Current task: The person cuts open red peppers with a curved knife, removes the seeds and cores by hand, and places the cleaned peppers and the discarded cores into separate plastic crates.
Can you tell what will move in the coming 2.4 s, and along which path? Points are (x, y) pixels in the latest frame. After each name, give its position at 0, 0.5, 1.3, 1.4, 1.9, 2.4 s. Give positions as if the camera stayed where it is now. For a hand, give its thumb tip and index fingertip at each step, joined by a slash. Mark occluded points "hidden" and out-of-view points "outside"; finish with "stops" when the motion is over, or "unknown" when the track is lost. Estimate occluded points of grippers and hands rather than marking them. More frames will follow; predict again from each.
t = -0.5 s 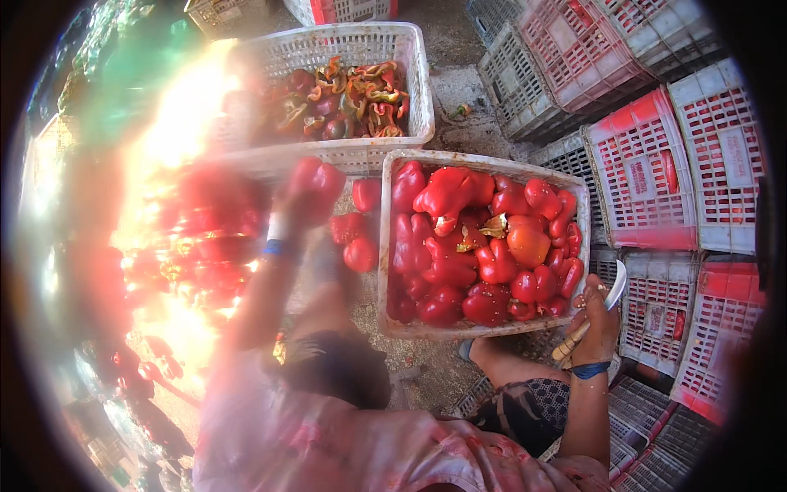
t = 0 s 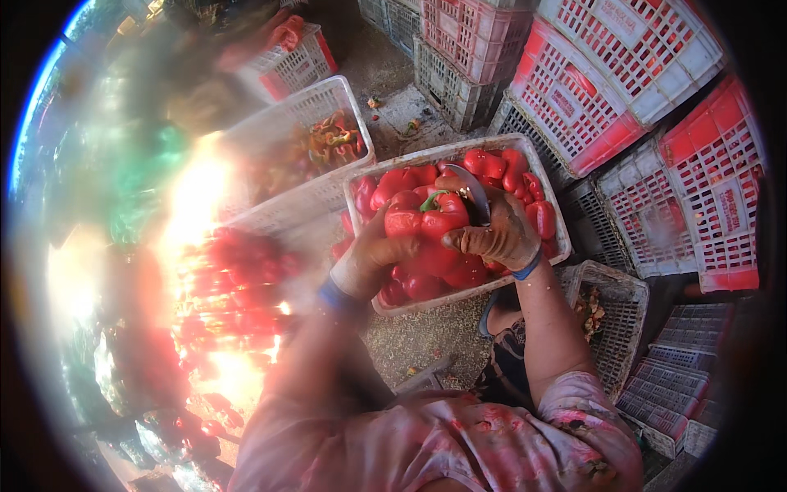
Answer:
red bell pepper with green stem: (427, 218) (436, 214) (396, 186) (391, 182) (413, 199) (444, 215)
curved knife with wooden handle: (481, 207) (486, 201) (432, 238) (431, 234) (457, 216) (475, 214)
left hand: (419, 246)/(432, 201) (434, 233)/(426, 174) (394, 194)/(373, 175) (378, 184)/(364, 170) (400, 206)/(386, 170) (443, 229)/(432, 192)
right hand: (440, 235)/(438, 176) (457, 212)/(458, 169) (420, 250)/(412, 227) (420, 248)/(419, 229) (422, 227)/(430, 189) (442, 241)/(432, 208)

